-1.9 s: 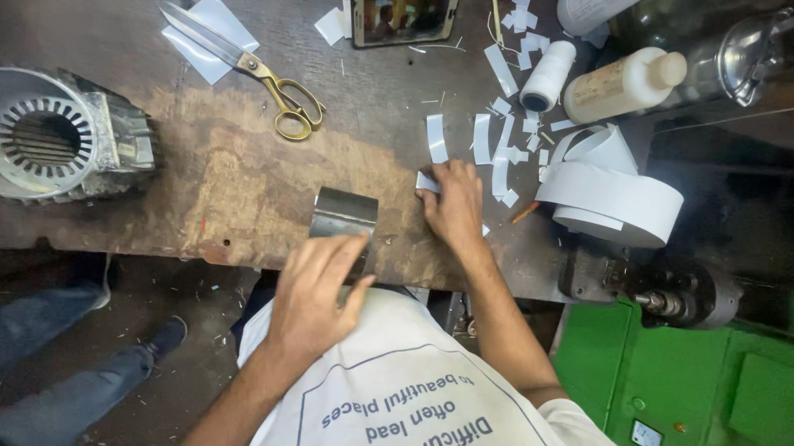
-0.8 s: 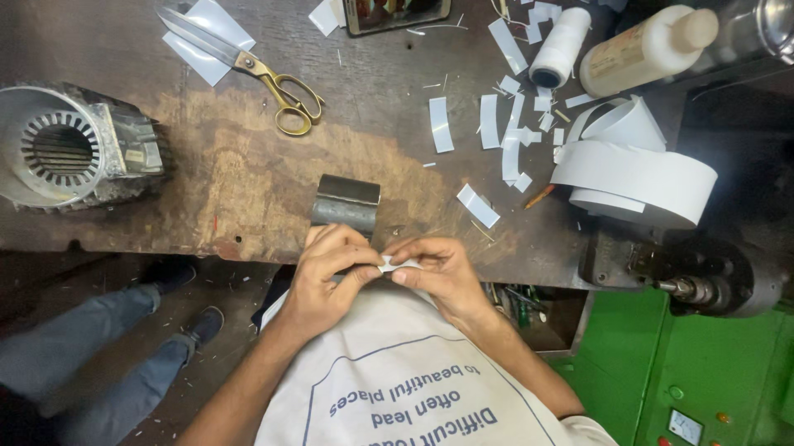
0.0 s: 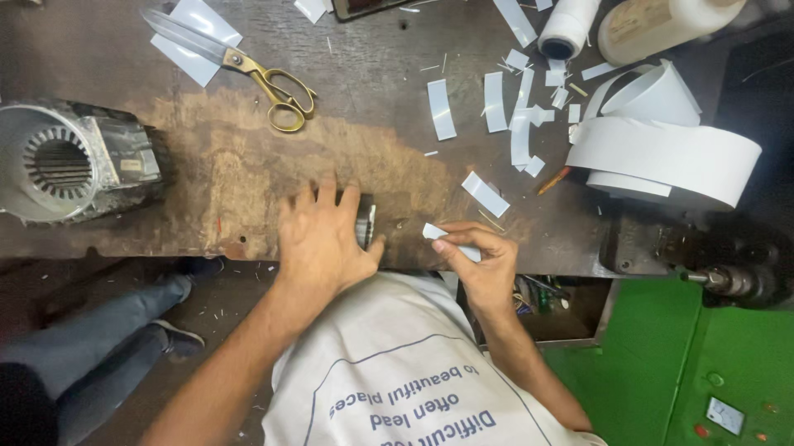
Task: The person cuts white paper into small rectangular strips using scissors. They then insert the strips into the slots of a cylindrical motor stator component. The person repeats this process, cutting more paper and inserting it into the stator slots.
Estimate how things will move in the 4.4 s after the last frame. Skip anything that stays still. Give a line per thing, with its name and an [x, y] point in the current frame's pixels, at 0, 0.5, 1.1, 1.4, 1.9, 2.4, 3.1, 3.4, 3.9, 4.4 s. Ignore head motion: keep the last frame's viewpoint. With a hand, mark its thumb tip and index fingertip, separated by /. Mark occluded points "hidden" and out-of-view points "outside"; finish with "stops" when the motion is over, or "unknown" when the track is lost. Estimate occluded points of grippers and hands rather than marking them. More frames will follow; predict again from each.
dark cylindrical stator core: [354, 221] [342, 218] [341, 228] [352, 224] [338, 219] [328, 232] [341, 235] stops
white paper strip: [450, 242] [409, 240] [384, 234] [390, 231] [394, 240] hidden hidden hidden hidden hidden
left hand: [377, 244]/[348, 186] [328, 210]/[318, 185] [326, 224]/[314, 194] [343, 224]/[324, 191] [366, 227]/[334, 194] [320, 256]/[272, 213] [328, 264]/[300, 230] [327, 265]/[302, 229] [325, 265]/[298, 222] [326, 266]/[301, 220]
right hand: [437, 246]/[439, 239] [395, 246]/[400, 239] [376, 245]/[376, 241] [383, 236]/[383, 234] [392, 245]/[391, 238] [384, 248]/[382, 241] [385, 254]/[383, 248] [384, 252]/[385, 235] [389, 267]/[389, 221] [399, 272]/[404, 210]

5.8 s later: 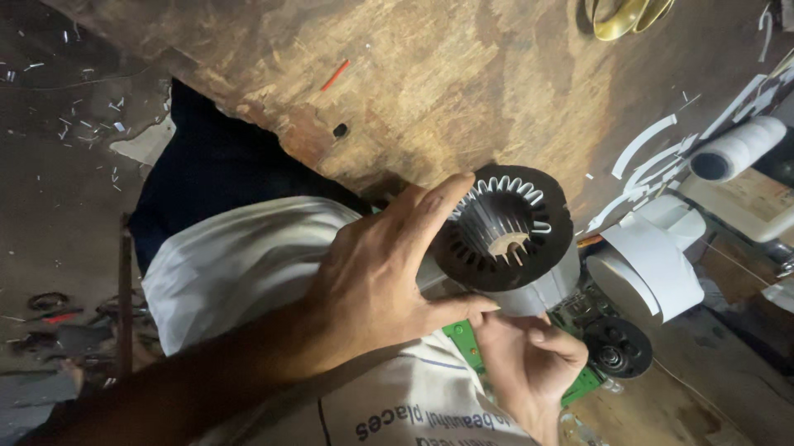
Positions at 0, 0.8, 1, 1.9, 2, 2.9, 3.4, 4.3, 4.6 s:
dark cylindrical stator core: [509, 238] [509, 247] [546, 261] [624, 394] [636, 408] outside outside outside [541, 324]
white paper strip: [641, 141] [641, 141] [641, 141] [641, 141] [641, 141] [641, 141] [619, 191] [540, 318] [504, 250]
left hand: [489, 311]/[464, 170] [492, 318]/[483, 187] [496, 320]/[494, 194] [458, 298]/[449, 179] [466, 304]/[451, 177] [447, 271]/[424, 175] [598, 414]/[703, 394] [551, 418]/[608, 366] [508, 287]/[488, 179]
right hand: [541, 334]/[519, 252] [528, 341]/[521, 252] [580, 366]/[579, 267] [641, 438]/[680, 387] [643, 432]/[681, 385] [661, 280]/[700, 263] [661, 267]/[681, 255] [560, 378]/[583, 370] [550, 289]/[552, 271]

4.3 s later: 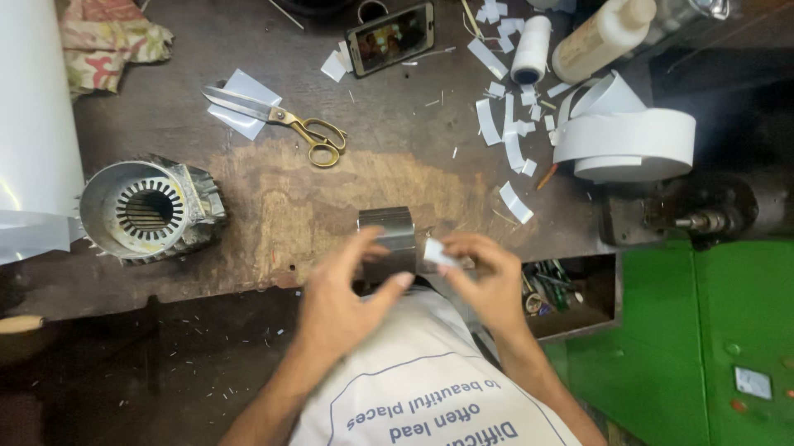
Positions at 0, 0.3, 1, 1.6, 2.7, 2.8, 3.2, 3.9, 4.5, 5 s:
dark cylindrical stator core: [387, 242] [375, 252] [372, 238] [362, 237] [366, 231] [366, 231] [366, 231] [361, 231] [369, 227] [367, 228]
white paper strip: [443, 255] [421, 247] [420, 240] [425, 273] [419, 271] [411, 256] [391, 245] [400, 246] [383, 243] [380, 244]
left hand: [396, 282]/[374, 236] [341, 252]/[322, 230] [357, 273]/[336, 224] [347, 271]/[321, 229] [394, 312]/[381, 279] [378, 300]/[364, 270] [319, 278]/[309, 264] [318, 262]/[312, 244] [327, 261]/[332, 232] [329, 261]/[333, 231]
right hand: [442, 269]/[445, 252] [419, 238]/[417, 230] [424, 245]/[425, 226] [425, 284]/[423, 271] [413, 274]/[414, 269] [410, 258]/[413, 257] [399, 245]/[402, 243] [405, 251]/[412, 247] [395, 251]/[399, 246] [392, 245]/[394, 236]

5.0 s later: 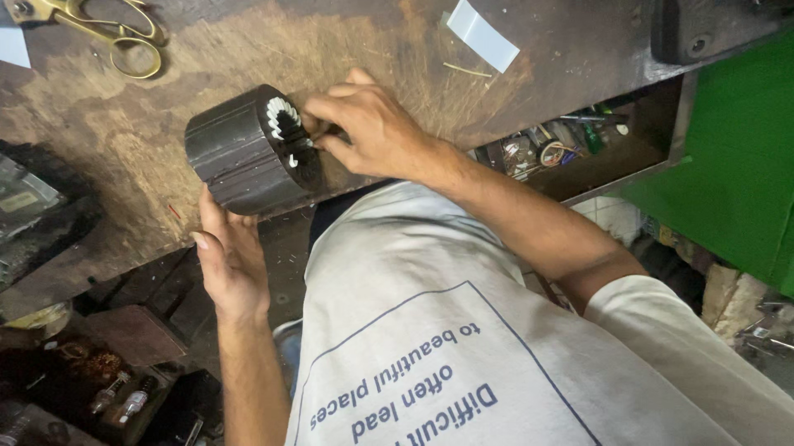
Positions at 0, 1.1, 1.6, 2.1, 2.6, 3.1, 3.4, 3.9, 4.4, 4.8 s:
white paper strip: hidden [279, 264] [329, 286] [360, 221] [327, 154] [330, 162] [323, 167] [310, 169] [302, 170] [303, 168]
left hand: [197, 235]/[218, 160] [304, 260]/[269, 215] [331, 262]/[318, 233] [341, 261]/[313, 229] [209, 247]/[192, 221] [207, 219]/[221, 184] stops
right hand: [322, 142]/[316, 130] [376, 185]/[358, 177] [350, 255]/[345, 243] [354, 216]/[355, 207] [331, 152]/[338, 145] [351, 160]/[351, 150] [338, 165]/[334, 153] [342, 164]/[337, 155] [337, 163]/[335, 155] [333, 156]/[321, 131]

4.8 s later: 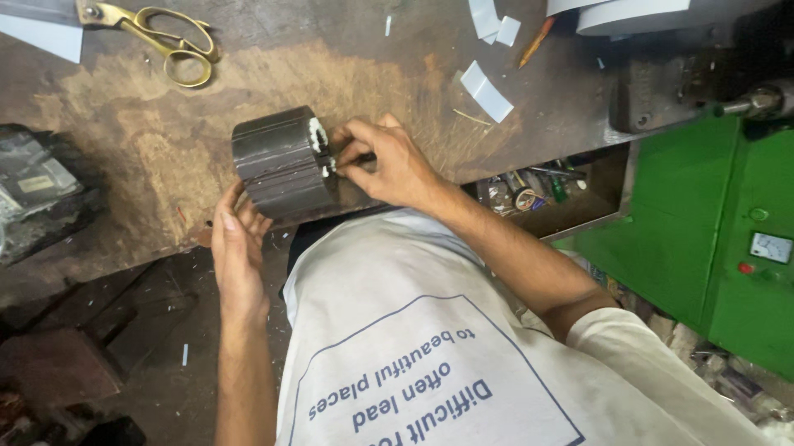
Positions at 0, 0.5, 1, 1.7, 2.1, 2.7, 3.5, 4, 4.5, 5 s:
dark cylindrical stator core: [284, 164] [280, 169] [288, 161] [288, 161] [288, 161] [288, 161] [296, 172] [324, 165] [357, 151] [321, 149]
white paper strip: [484, 16] [476, 2] [354, 194] [381, 250] [385, 200] [368, 160] [364, 174] [358, 174] hidden hidden
left hand: [221, 211]/[236, 181] [225, 219]/[235, 184] [320, 249]/[272, 205] [349, 266]/[348, 250] [348, 261]/[323, 224] [261, 245]/[240, 213] [258, 221]/[262, 194] [267, 214]/[270, 181] [261, 237]/[257, 191] [240, 253]/[234, 180]
right hand: [345, 169]/[338, 146] [472, 34]/[494, 4] [406, 174]/[392, 166] [370, 264]/[365, 254] [369, 213]/[369, 204] [354, 174]/[355, 168] [359, 181]/[358, 173] [372, 179]/[369, 169] [417, 171]/[402, 140] [383, 191]/[364, 147]

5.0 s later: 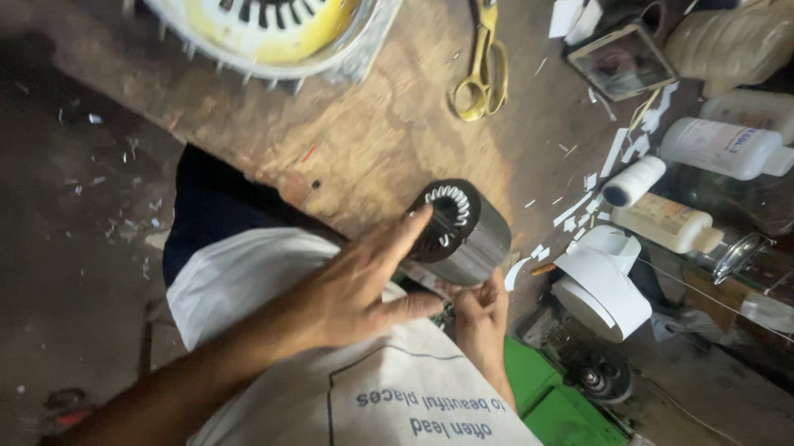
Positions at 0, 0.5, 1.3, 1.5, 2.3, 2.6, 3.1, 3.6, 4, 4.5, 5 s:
dark cylindrical stator core: [459, 232] [428, 193] stops
gold-handled scissors: [481, 50] [481, 50] [481, 50] [481, 50] [481, 50] [481, 50] [476, 10] [495, 217] [494, 266] [483, 269] [444, 309]
square white paper sheet: outside outside outside outside outside outside outside [538, 207] [535, 266] [525, 259] [471, 288]
white paper strip: [515, 271] [529, 277] [551, 286] [545, 281] [512, 282] [379, 300] [266, 247] [427, 334] [498, 372] [441, 318] [414, 291]
left hand: [436, 302]/[418, 203] [425, 303]/[412, 214] [485, 260]/[475, 187] [489, 262]/[481, 188] [457, 288]/[484, 246] [388, 287]/[391, 270] [265, 226]/[268, 198] [456, 323]/[459, 311] [518, 368]/[513, 358] [458, 312]/[462, 302] [431, 286]/[436, 280]
right hand: [454, 287]/[470, 251] [545, 162]/[550, 138] [532, 288]/[554, 284] [527, 284]/[547, 277] [500, 297]/[514, 271] [495, 250]/[496, 226] [470, 43]/outside [505, 253]/[526, 235] [503, 296]/[527, 273] [494, 294]/[510, 269] [459, 322]/[474, 300]

